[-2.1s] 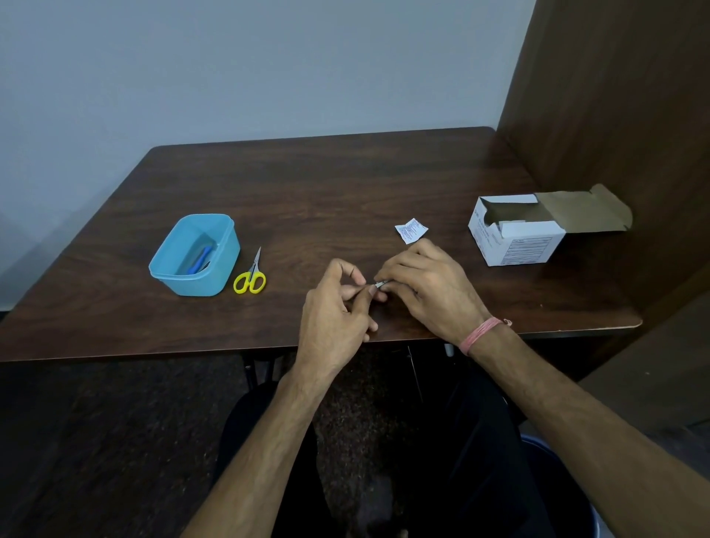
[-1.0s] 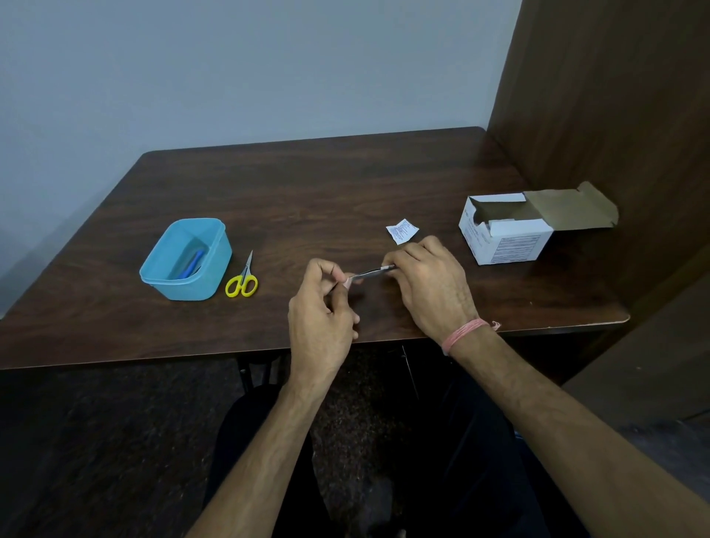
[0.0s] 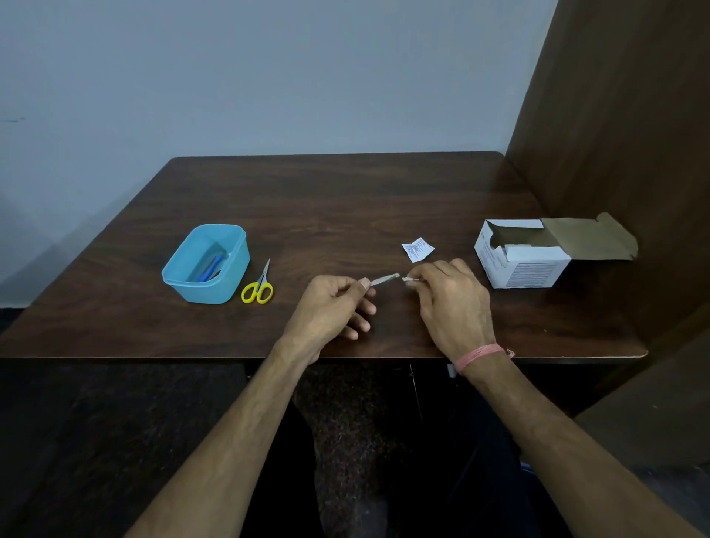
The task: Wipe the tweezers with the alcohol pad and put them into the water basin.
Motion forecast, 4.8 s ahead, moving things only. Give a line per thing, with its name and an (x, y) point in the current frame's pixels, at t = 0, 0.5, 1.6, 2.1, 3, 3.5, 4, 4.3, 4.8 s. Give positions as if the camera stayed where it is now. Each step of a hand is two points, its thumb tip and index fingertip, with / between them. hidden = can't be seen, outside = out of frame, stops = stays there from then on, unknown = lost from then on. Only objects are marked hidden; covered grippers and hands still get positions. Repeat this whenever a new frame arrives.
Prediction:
metal tweezers: (378, 281) (362, 269) (367, 279) stops
small white alcohol pad: (409, 280) (371, 269) (380, 266) (381, 267) (384, 267) (361, 281) (384, 267) (386, 266) (363, 281)
left hand: (362, 279)/(371, 297) (347, 275)/(362, 282) (354, 280)/(371, 285) (357, 280)/(373, 288) (357, 282)/(373, 290) (353, 283)/(371, 290) (356, 284)/(370, 283) (355, 284)/(372, 288) (353, 284)/(372, 292)
right hand: (417, 277)/(416, 280) (377, 271)/(375, 267) (383, 267)/(383, 269) (386, 269)/(386, 270) (388, 267)/(389, 270) (366, 283)/(367, 283) (389, 266)/(389, 269) (391, 267)/(390, 268) (367, 284)/(368, 284)

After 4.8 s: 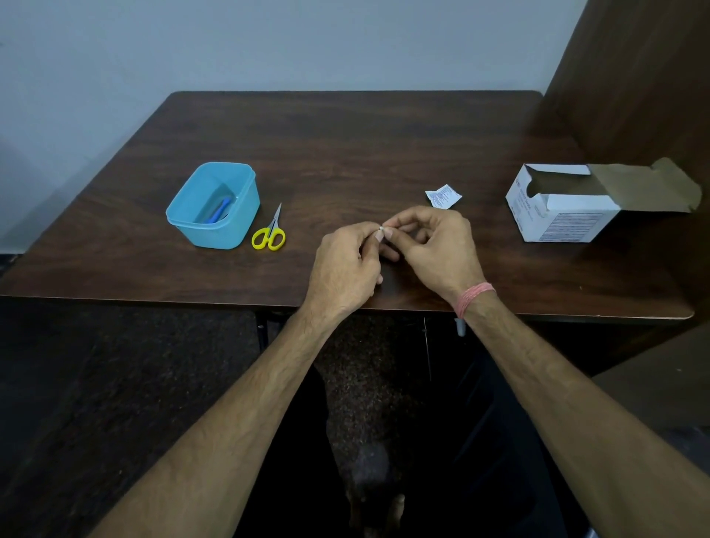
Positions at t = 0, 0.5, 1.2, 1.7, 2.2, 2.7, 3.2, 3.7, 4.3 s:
small white alcohol pad: (383, 228) (408, 217) (384, 227) (412, 213) stops
left hand: (372, 231)/(392, 240) (375, 232)/(393, 237) (373, 233)/(394, 241) (376, 233)/(392, 242) (367, 225)/(385, 231) (374, 228)/(391, 237) (369, 228)/(385, 223) (367, 225)/(382, 215) (374, 228)/(392, 216)
right hand: (387, 232)/(389, 232) (412, 217)/(413, 218) (390, 232)/(391, 230) (416, 215)/(415, 215) (411, 209)/(412, 208) (408, 210)/(411, 206) (408, 224)/(398, 210) (410, 225)/(408, 209) (411, 212)/(422, 192)

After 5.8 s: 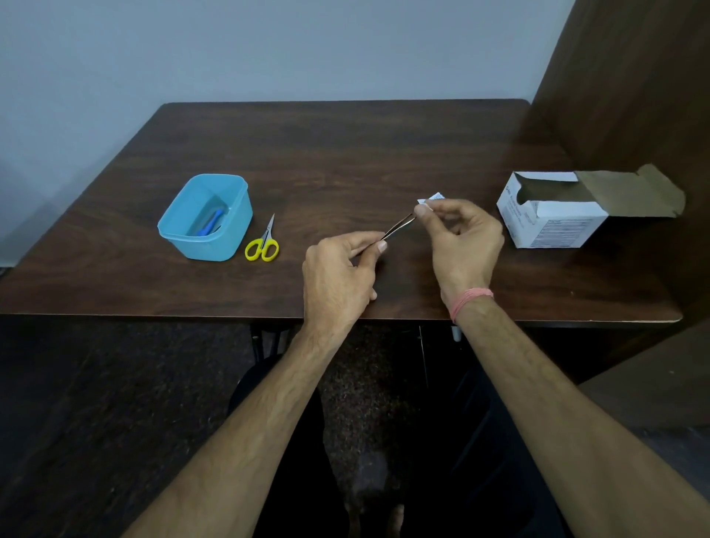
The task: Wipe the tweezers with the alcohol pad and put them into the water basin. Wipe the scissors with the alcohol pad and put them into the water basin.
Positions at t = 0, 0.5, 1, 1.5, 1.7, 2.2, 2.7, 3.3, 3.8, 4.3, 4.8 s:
metal tweezers: (386, 235) (261, 219) (209, 215) (209, 219) (209, 221) stops
small white alcohol pad: (418, 207) (413, 214) (407, 219) (401, 221) (398, 224) (392, 227) (359, 255) (368, 252) (369, 259) (375, 251) (377, 244)
yellow-handled scissors: (265, 240) (265, 240) (265, 240) (265, 240) (264, 240) (321, 256) (347, 261) (358, 255) (358, 255) (353, 246) (351, 251)
left hand: (378, 241)/(381, 235) (285, 213)/(281, 211) (202, 215)/(196, 211) (220, 208)/(207, 202) (269, 235)/(262, 238) (326, 271)/(319, 259) (349, 266)/(331, 264) (354, 265)/(340, 261) (355, 264)/(353, 256) (334, 256)/(340, 259) (343, 244)/(350, 255)
right hand: (418, 207)/(426, 206) (416, 210)/(423, 208) (410, 214)/(415, 213) (403, 218)/(408, 218) (399, 220)/(405, 220) (393, 225)/(399, 227) (365, 256)/(369, 255) (371, 256)/(376, 256) (370, 263)/(375, 263) (379, 258)/(379, 257) (378, 248)/(380, 244)

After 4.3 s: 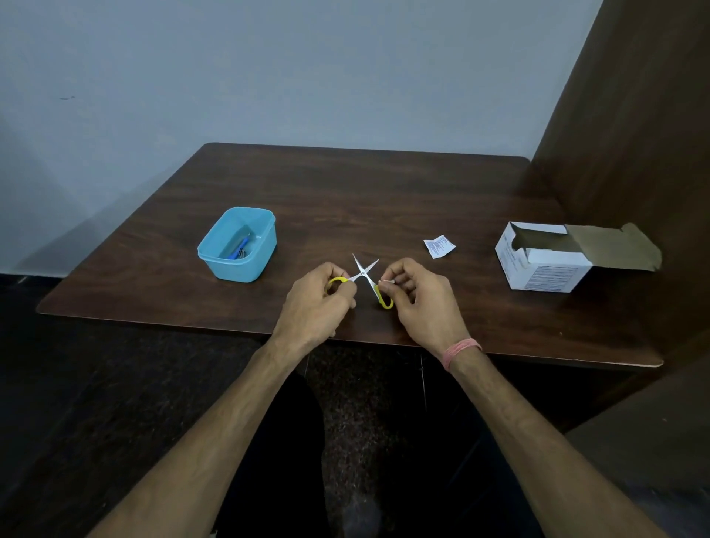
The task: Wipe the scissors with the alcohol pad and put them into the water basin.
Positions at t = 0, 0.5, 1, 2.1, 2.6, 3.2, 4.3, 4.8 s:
small white alcohol pad: (383, 282) (385, 276) (378, 265) (360, 277) (368, 273) (376, 264) (372, 271) (366, 276)
right hand: (386, 288)/(386, 287) (386, 279)/(388, 276) (384, 268)/(381, 265) (368, 280)/(363, 274) (371, 276)/(372, 273) (381, 265)/(380, 262) (379, 272)/(377, 271) (374, 277)/(372, 276)

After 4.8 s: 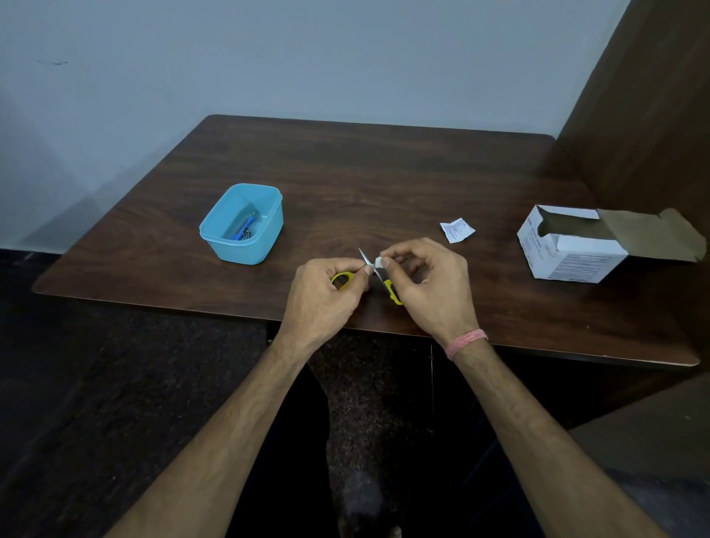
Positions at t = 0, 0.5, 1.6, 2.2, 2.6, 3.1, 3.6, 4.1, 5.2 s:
yellow-handled scissors: (371, 268) (372, 270) (364, 263) (362, 261) (360, 262) (359, 258) (355, 262) stops
left hand: (368, 265)/(376, 277) (369, 266)/(376, 276) (358, 261)/(367, 269) (358, 259)/(364, 268) (364, 258)/(365, 271) (368, 258)/(360, 263) stops
right hand: (388, 263)/(386, 261) (392, 259)/(390, 257) (382, 277)/(384, 276) (386, 271)/(387, 270) (382, 271)/(380, 267) (383, 270)/(382, 268) (382, 275)/(384, 269) (382, 270)/(383, 267) (391, 269)/(394, 272)

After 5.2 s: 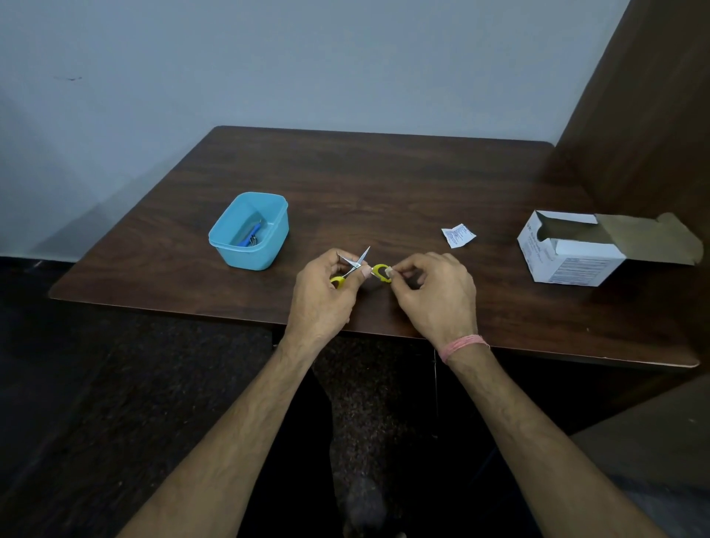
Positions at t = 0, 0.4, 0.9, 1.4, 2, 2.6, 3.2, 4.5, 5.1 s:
small white alcohol pad: (388, 271) (387, 273) (383, 277) (389, 270) (377, 282) (384, 268) (391, 253) (395, 257) (385, 263)
yellow-handled scissors: (357, 267) (356, 266) (356, 267) (356, 269) (355, 267) (362, 264) (372, 274) (379, 287) (373, 273)
left hand: (365, 266)/(362, 271) (362, 264)/(359, 272) (363, 265)/(360, 272) (366, 267)/(363, 273) (363, 265)/(361, 272) (372, 262)/(373, 262) (368, 265)/(373, 272) (389, 286)/(385, 280) (379, 273)/(379, 264)
right hand: (393, 274)/(396, 276) (390, 278)/(395, 283) (388, 281)/(390, 281) (395, 272)/(398, 277) (382, 285)/(390, 289) (386, 268)/(387, 270) (404, 257)/(400, 252) (402, 259)/(401, 261) (398, 267)/(390, 260)

